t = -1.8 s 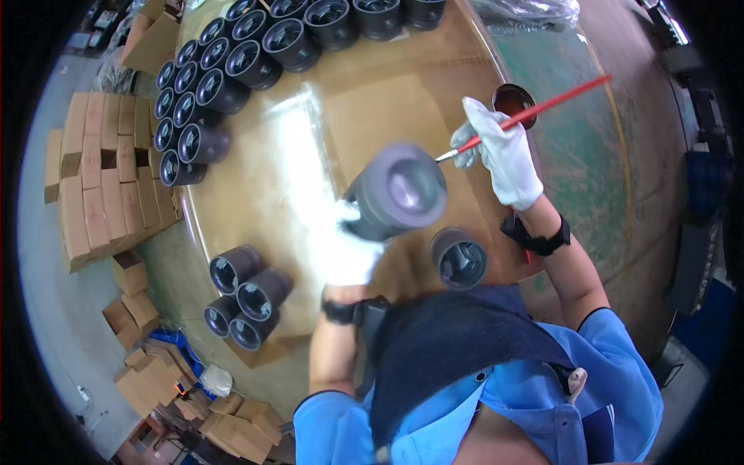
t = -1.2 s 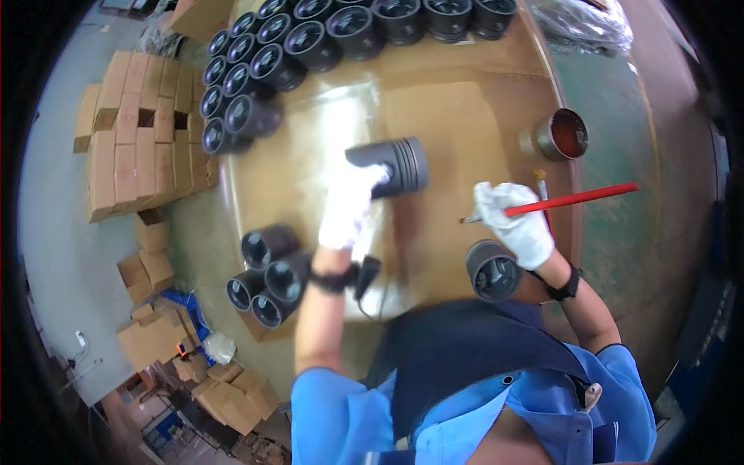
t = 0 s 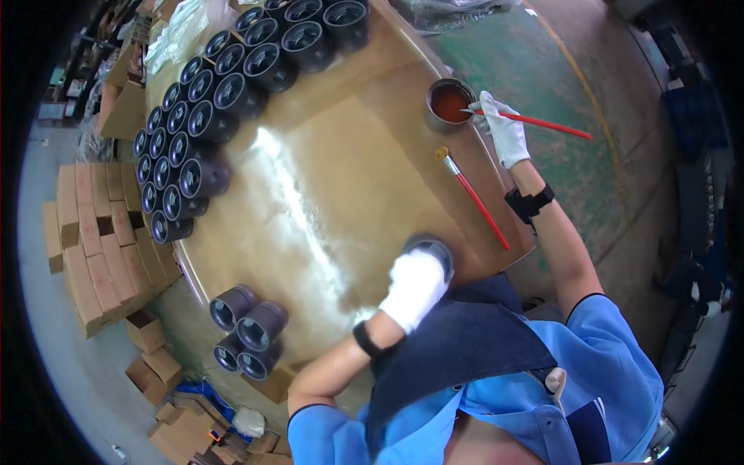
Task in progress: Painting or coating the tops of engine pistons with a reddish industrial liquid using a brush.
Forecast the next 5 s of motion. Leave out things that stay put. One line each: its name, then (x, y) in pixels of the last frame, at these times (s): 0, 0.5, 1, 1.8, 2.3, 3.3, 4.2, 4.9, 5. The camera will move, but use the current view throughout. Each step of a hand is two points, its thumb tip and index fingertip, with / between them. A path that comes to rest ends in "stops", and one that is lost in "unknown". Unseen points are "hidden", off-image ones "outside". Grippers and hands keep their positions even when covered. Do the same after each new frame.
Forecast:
thin red-handled paintbrush: (527, 120) (515, 146) (475, 156) (458, 176) (482, 172) (498, 147) (478, 165) (470, 168) (486, 161)
dark grey engine piston: (428, 258) (368, 201) (360, 201) (276, 173) (224, 148) stops
dark grey engine piston: (262, 325) (262, 325) (262, 325) (262, 325) (279, 298) (325, 230) (360, 222) (255, 120) (255, 120)
left hand: (453, 268)/(431, 268) (359, 217)/(360, 200) (339, 223)/(351, 204) (285, 176)/(282, 171) (246, 195)/(235, 190) (318, 248)/(318, 238) (349, 237)/(348, 228) (272, 135)/(257, 119) (263, 170)/(242, 154)
right hand: (484, 94)/(473, 107) (469, 116)/(453, 140) (416, 139)/(410, 167) (390, 188)/(402, 206) (417, 170)/(424, 187) (448, 123)/(435, 142) (391, 190)/(391, 187) (409, 171)/(420, 194) (424, 153)/(429, 177)

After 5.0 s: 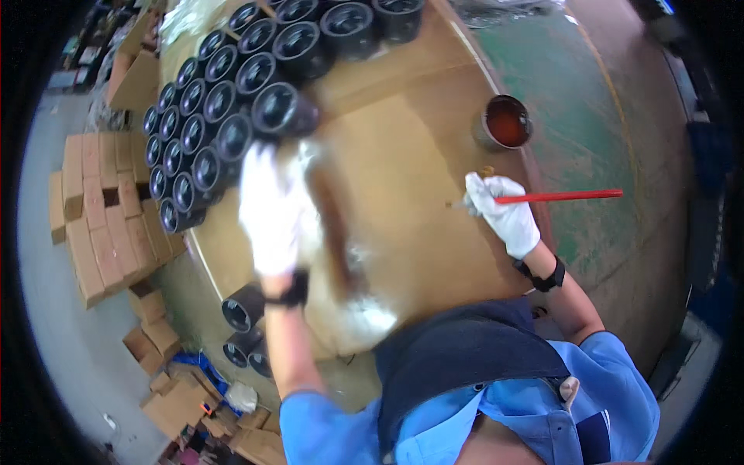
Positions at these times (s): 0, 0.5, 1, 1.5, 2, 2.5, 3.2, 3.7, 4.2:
thin red-handled paintbrush: (535, 198) (576, 156) (539, 216) (538, 174) (533, 254) (534, 203) (567, 171) (578, 156) (546, 215)
dark grey engine piston: (243, 308) (247, 302) (367, 220) (389, 220) (403, 222) (323, 81) stops
dark grey engine piston: (263, 360) (263, 360) (263, 360) (263, 360) (263, 360) (263, 360) (275, 355) (291, 328) (411, 209)
left hand: (289, 172)/(265, 154) (260, 306)/(240, 304) (352, 241)/(350, 225) (363, 239)/(371, 215) (396, 225)/(395, 214) (347, 85)/(335, 84) (265, 347)/(253, 346) (294, 331)/(285, 324) (384, 219)/(395, 200)
right hand: (473, 178)/(472, 202) (539, 122)/(526, 127) (486, 177)/(467, 202) (474, 156)/(464, 187) (448, 225)/(447, 225) (465, 196)/(464, 202) (520, 140)/(504, 155) (542, 120)/(526, 127) (487, 173)/(473, 201)

